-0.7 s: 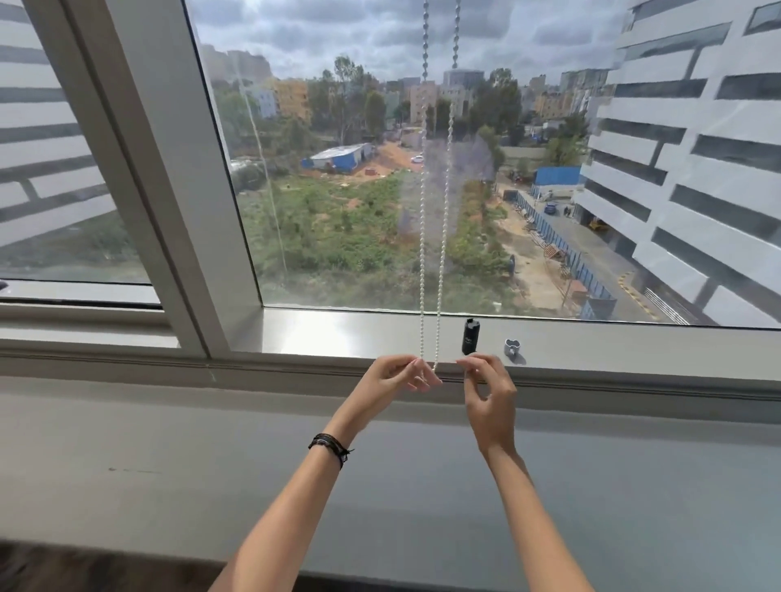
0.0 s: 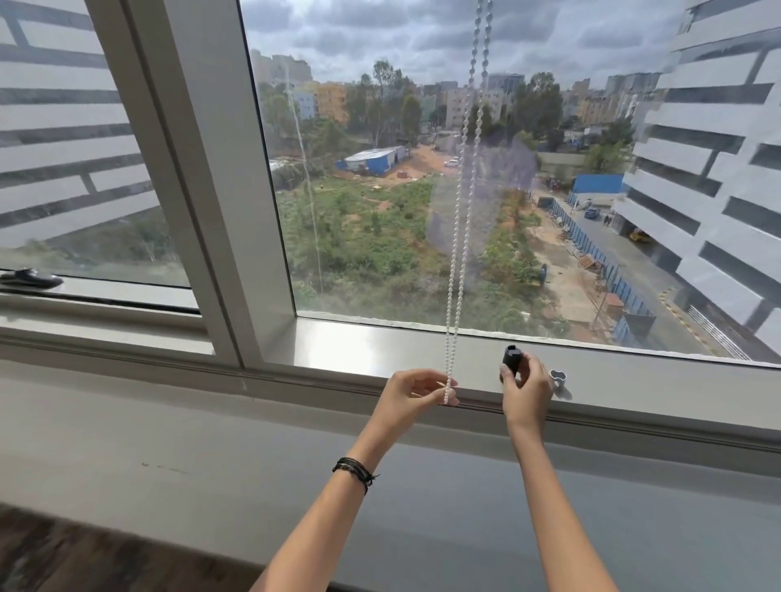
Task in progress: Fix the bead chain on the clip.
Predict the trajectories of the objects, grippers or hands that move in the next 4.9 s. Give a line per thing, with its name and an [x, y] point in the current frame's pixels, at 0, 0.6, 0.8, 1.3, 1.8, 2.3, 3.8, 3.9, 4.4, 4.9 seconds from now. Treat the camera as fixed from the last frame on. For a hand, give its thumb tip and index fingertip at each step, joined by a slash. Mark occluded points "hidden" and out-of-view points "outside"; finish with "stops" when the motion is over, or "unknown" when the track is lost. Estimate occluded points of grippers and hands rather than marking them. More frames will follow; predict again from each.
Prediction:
white bead chain: [465, 226] [486, 231] [488, 236] [476, 236] [514, 237] [518, 234] [516, 227] [512, 226] [544, 227] [523, 226]
black chain clip body: [511, 361] [465, 405] [457, 408] [453, 388] [452, 377] [451, 366] [452, 369] [451, 368] [446, 372] [446, 373]
silver clip cap: [558, 381] [558, 381] [558, 381] [558, 381] [558, 381] [558, 381] [468, 330] [459, 337] [455, 343] [456, 347]
left hand: [451, 392]/[455, 386] [467, 386]/[467, 360] [466, 385]/[469, 362] [465, 383]/[468, 361] [466, 379]/[470, 356] [463, 375]/[462, 351] [463, 374]/[467, 346] [462, 374]/[467, 350] stops
right hand: [504, 368]/[516, 357] [461, 410]/[462, 386] [454, 408]/[468, 386] [449, 390]/[473, 375] [449, 383]/[483, 367] [452, 381]/[489, 362] [465, 340]/[472, 325] [458, 343]/[461, 326] [458, 349]/[456, 334] [460, 352]/[459, 340]

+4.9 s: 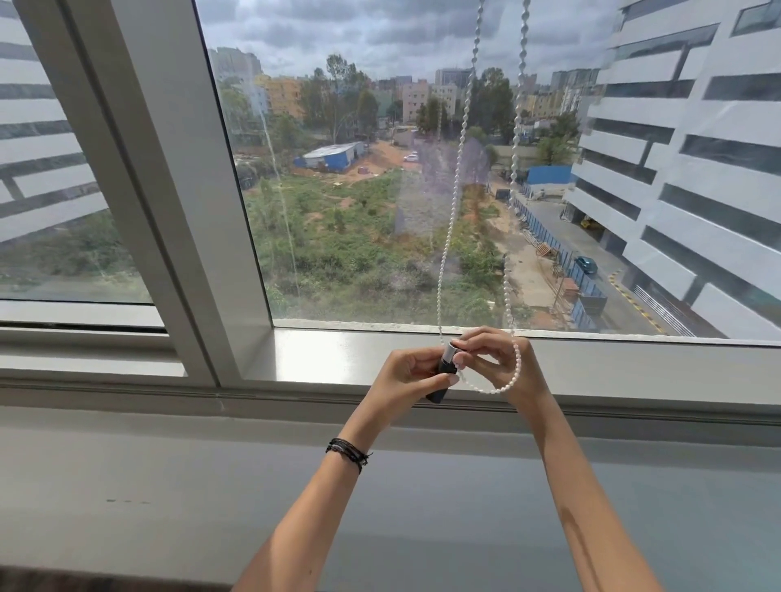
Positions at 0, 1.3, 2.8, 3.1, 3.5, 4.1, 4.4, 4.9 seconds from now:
white bead chain: [510, 226] [455, 225] [438, 232] [439, 233] [443, 231] [450, 236] [455, 234] [458, 231]
black chain clip body: [442, 380] [450, 391] [424, 413] [424, 411] [425, 411] [429, 412] [431, 413] [427, 418]
silver clip cap: [450, 353] [455, 366] [425, 396] [425, 394] [426, 394] [430, 398] stops
left hand: [456, 378]/[463, 358] [464, 384]/[449, 340] [432, 426]/[439, 413] [428, 424]/[439, 411] [432, 424]/[439, 406] [429, 427]/[439, 411] [430, 429]/[439, 411] [428, 437]/[435, 405]
right hand: [455, 357]/[453, 345] [475, 391]/[447, 351] [421, 421]/[421, 400] [421, 421]/[421, 400] [417, 418]/[425, 391] [418, 422]/[422, 400] [419, 424]/[425, 400] [426, 419]/[432, 396]

